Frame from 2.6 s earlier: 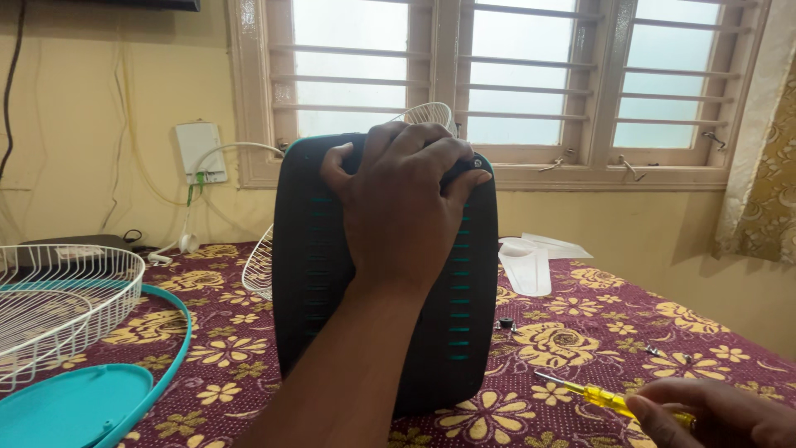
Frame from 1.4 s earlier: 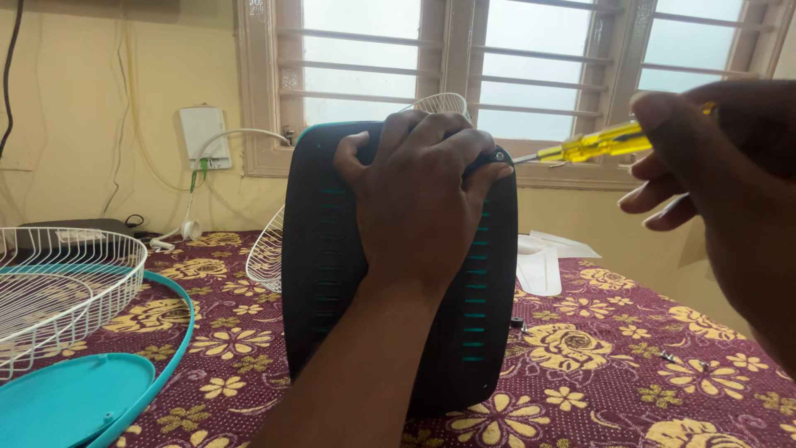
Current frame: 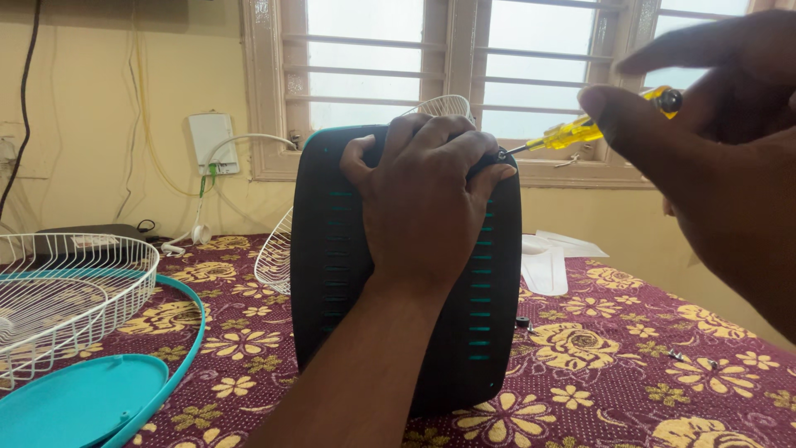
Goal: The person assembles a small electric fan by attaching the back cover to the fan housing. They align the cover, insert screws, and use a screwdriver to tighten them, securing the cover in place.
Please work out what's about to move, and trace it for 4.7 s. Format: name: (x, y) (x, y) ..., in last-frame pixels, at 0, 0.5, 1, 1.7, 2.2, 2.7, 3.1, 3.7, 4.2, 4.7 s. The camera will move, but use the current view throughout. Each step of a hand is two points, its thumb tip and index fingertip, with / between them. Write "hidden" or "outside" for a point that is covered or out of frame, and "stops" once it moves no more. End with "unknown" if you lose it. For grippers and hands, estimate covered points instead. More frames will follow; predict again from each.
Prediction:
yellow-handled screwdriver: (585, 128) (587, 119) (567, 136) (583, 127) (588, 125) (580, 123) (585, 118) (582, 118) (586, 102) (589, 109)
right hand: (599, 115)/(635, 78) (628, 98)/(624, 82) (585, 111)/(642, 142) (617, 102)/(639, 98) (612, 94)/(638, 121) (618, 92)/(632, 74) (639, 94)/(629, 84) (607, 82)/(627, 85) (632, 63)/(628, 54) (613, 55)/(629, 68)

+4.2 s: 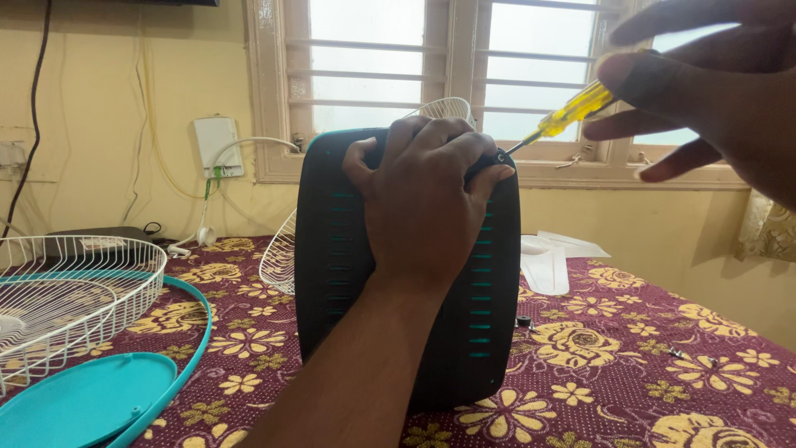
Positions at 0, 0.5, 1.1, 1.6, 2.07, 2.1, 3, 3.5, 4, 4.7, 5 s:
yellow-handled screwdriver: (581, 106) (583, 112) (587, 117) (591, 112) (589, 120) (589, 120) (618, 113) (594, 102) (587, 117) (594, 126) (594, 126)
right hand: (624, 68)/(621, 59) (605, 61)/(622, 73) (613, 53)/(666, 129) (626, 94)/(624, 82) (625, 89)/(634, 115) (622, 87)/(636, 120) (680, 57)/(666, 69) (648, 63)/(630, 65) (622, 88)/(621, 97) (617, 54)/(662, 165) (624, 56)/(661, 177)

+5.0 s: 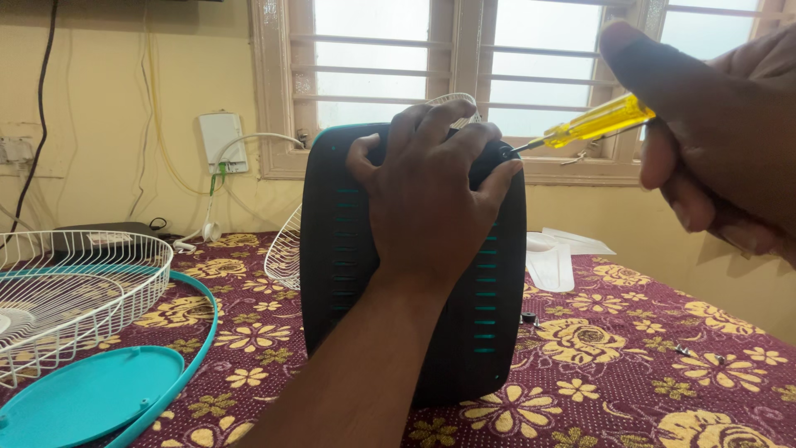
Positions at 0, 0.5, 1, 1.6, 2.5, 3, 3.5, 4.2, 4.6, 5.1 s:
yellow-handled screwdriver: (599, 121) (599, 141) (595, 110) (595, 122) (587, 106) (581, 125) (590, 113) (579, 121) (575, 120) (579, 106)
right hand: (630, 50)/(667, 172) (610, 90)/(624, 135) (658, 81)/(626, 67) (623, 80)/(674, 116) (628, 77)/(639, 80) (603, 101)/(656, 130) (630, 83)/(635, 81) (620, 133)/(598, 102) (622, 108)/(619, 87) (634, 75)/(632, 67)

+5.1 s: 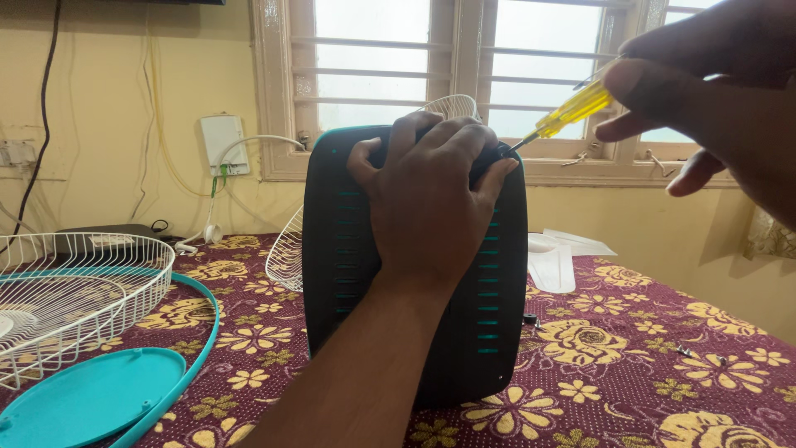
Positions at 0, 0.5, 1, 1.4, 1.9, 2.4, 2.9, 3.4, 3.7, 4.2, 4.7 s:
yellow-handled screwdriver: (580, 106) (577, 111) (585, 131) (583, 115) (574, 127) (560, 138) (571, 129) (580, 114) (566, 130) (556, 133) (577, 130)
right hand: (634, 75)/(632, 67) (604, 83)/(619, 79) (600, 95)/(634, 109) (628, 107)/(623, 70) (610, 106)/(638, 98) (592, 124)/(639, 123) (599, 105)/(610, 98) (629, 93)/(611, 72) (597, 108)/(623, 111) (590, 120)/(636, 105) (630, 122)/(608, 105)

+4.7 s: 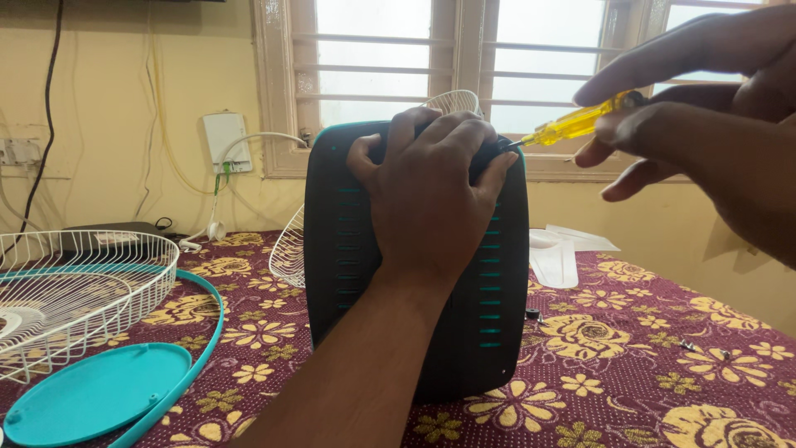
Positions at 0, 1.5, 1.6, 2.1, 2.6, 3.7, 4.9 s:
yellow-handled screwdriver: (577, 123) (561, 130) (560, 132) (570, 127) (556, 136) (593, 148) (595, 142)
left hand: (507, 157)/(485, 134) (508, 157)/(478, 110) (508, 157)/(477, 110) (540, 157)/(516, 113) (505, 197)/(390, 110) (446, 210)/(292, 187) (445, 204)/(295, 176)
right hand: (631, 114)/(608, 98) (596, 114)/(644, 113) (587, 111)/(636, 111) (593, 102)/(643, 124) (578, 125)/(634, 138) (617, 103)/(643, 110) (521, 210)/(563, 203)

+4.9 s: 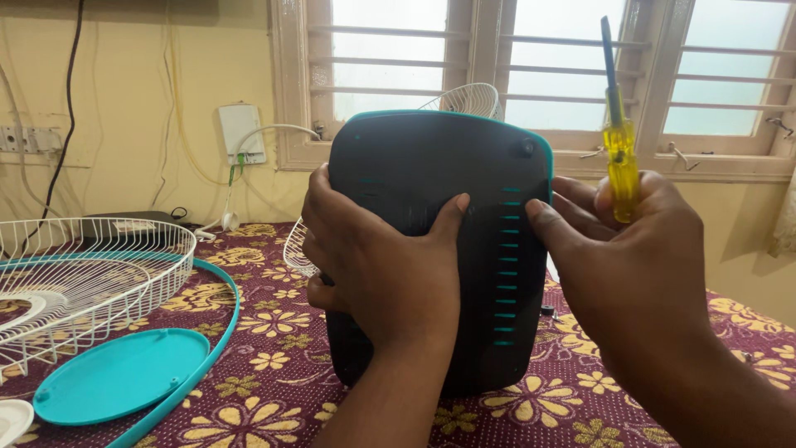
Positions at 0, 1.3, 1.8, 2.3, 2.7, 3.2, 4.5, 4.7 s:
yellow-handled screwdriver: (618, 139) (660, 131) (649, 150) (652, 148) (645, 153) (644, 166) (649, 159) (630, 201)
left hand: (463, 200)/(315, 169) (469, 202)/(328, 170) (472, 195)/(323, 158) (531, 172)/(501, 109) (539, 159)/(513, 121) (537, 161)/(515, 125) (534, 162)/(526, 141) (535, 162)/(527, 141)
right hand: (539, 207)/(583, 201) (561, 197)/(602, 190) (553, 193)/(585, 203) (559, 196)/(583, 203) (564, 204)/(591, 211) (553, 227)/(586, 226) (556, 229)/(591, 234) (542, 266)/(580, 268)

